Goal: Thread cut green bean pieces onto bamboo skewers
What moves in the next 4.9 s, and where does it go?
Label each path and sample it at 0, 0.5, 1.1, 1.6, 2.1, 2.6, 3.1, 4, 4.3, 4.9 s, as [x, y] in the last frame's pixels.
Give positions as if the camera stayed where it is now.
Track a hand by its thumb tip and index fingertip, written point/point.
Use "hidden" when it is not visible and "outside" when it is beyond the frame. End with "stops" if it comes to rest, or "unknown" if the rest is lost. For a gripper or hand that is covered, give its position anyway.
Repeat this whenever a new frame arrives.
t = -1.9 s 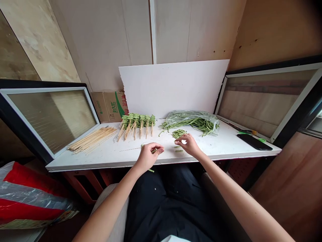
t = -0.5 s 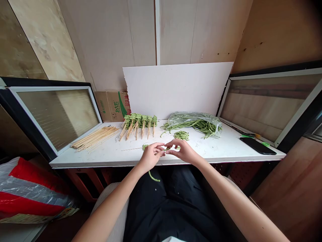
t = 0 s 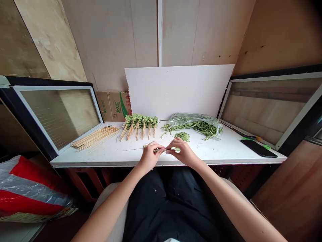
long green bean: [156, 152] [158, 156] [155, 153] [158, 152] [158, 151] [160, 155] [154, 159] [158, 156] [161, 154] [160, 154]
left hand: [165, 148]/[166, 149] [169, 150]/[168, 155] [165, 147]/[166, 149] [165, 151]/[167, 144] [166, 149]/[166, 148] [164, 153]/[166, 154] [166, 150]/[165, 152] [166, 154]/[165, 149] [168, 155]/[166, 151] [167, 153]/[166, 153]
right hand: [166, 152]/[166, 150] [167, 150]/[168, 152] [176, 150]/[178, 150] [169, 151]/[167, 149] [168, 150]/[167, 147] [168, 149]/[167, 153] [176, 149]/[177, 150] [174, 145]/[172, 143] [167, 152]/[166, 150] [166, 152]/[166, 152]

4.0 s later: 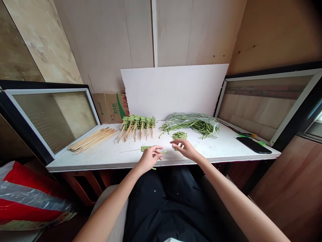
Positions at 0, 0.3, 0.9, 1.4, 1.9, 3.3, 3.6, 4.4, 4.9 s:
long green bean: [156, 156] [159, 154] [159, 154] [157, 157] [156, 164] [160, 152] [160, 155] [157, 159] [155, 154]
left hand: [164, 154]/[163, 149] [166, 155]/[164, 151] [165, 153]/[165, 153] [161, 156]/[164, 160] [165, 152]/[164, 156] [165, 152]/[164, 152] [166, 153]/[165, 157] [164, 151]/[163, 154] [160, 149]/[163, 149]
right hand: [172, 145]/[170, 143] [165, 151]/[164, 150] [164, 152]/[164, 152] [162, 152]/[163, 155] [172, 142]/[173, 142] [166, 151]/[166, 149] [164, 152]/[165, 153] [178, 144]/[180, 143] [178, 144]/[178, 146]

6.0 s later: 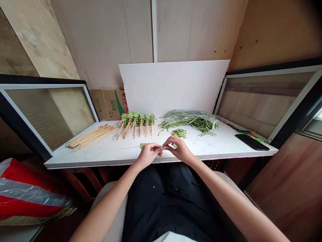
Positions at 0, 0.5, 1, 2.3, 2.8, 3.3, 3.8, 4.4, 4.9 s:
bamboo skewer with green bean pieces: [140, 146] [140, 146] [140, 146] [142, 146] [142, 146] [148, 135] [155, 135] stops
long green bean: [161, 148] [161, 155] [162, 155] hidden hidden hidden hidden hidden hidden
short green bean piece: hidden hidden hidden [167, 139] [167, 140] [173, 134] [176, 132] stops
left hand: [164, 148]/[163, 149] [165, 154]/[163, 159] [165, 147]/[165, 153] [137, 143]/[137, 143] [131, 147]/[134, 148] [134, 137]/[136, 137] [138, 136]/[141, 137] stops
right hand: [163, 147]/[163, 147] [161, 151]/[163, 153] [167, 144]/[167, 144] [168, 141]/[167, 140] [167, 141]/[166, 142] [176, 134]/[173, 135] [179, 132]/[175, 131] stops

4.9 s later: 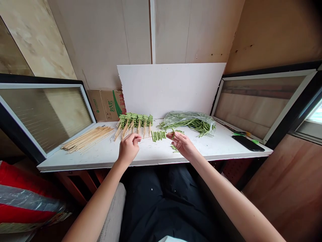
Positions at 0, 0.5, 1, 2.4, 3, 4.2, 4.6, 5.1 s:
short green bean piece: [174, 134] [174, 132] [174, 133] [171, 136] [171, 136] [164, 131] [165, 133] [165, 130]
short green bean piece: hidden hidden hidden hidden hidden hidden [179, 150] [175, 135]
right hand: [175, 133]/[172, 134] [175, 133]/[172, 134] [175, 132]/[172, 134] [171, 135]/[172, 137] [173, 134]/[172, 136] [174, 147]/[176, 146] [178, 153]/[179, 153] [174, 136]/[173, 134]

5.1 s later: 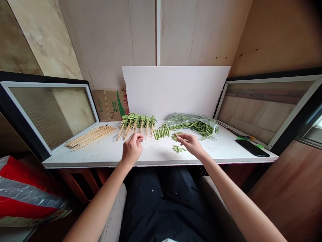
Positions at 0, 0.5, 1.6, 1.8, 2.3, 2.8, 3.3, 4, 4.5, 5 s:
short green bean piece: [178, 137] [181, 133] [180, 133] [180, 133] [179, 133] [179, 134] [179, 134] [176, 136] [176, 137] [171, 137]
right hand: [177, 138]/[175, 136] [182, 132]/[177, 132] [181, 133]/[176, 133] [180, 133]/[177, 133] [180, 133]/[177, 133] [181, 133]/[177, 134] [179, 134]/[177, 136] [176, 136]/[176, 139] [175, 136]/[175, 139] [171, 139]/[171, 141]

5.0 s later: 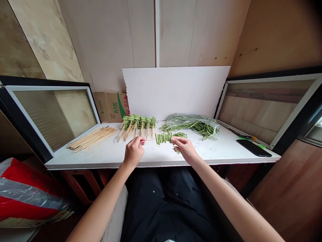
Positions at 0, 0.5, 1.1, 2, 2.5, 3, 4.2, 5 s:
short green bean piece: hidden hidden [184, 141] [178, 135] [178, 135] [177, 136] [175, 137] [172, 135]
right hand: [171, 139]/[171, 141] [177, 146]/[176, 144] [183, 139]/[182, 140] [179, 134]/[176, 134] [179, 134]/[177, 134] [179, 134]/[177, 135] [176, 135]/[174, 137] [181, 151]/[178, 148]

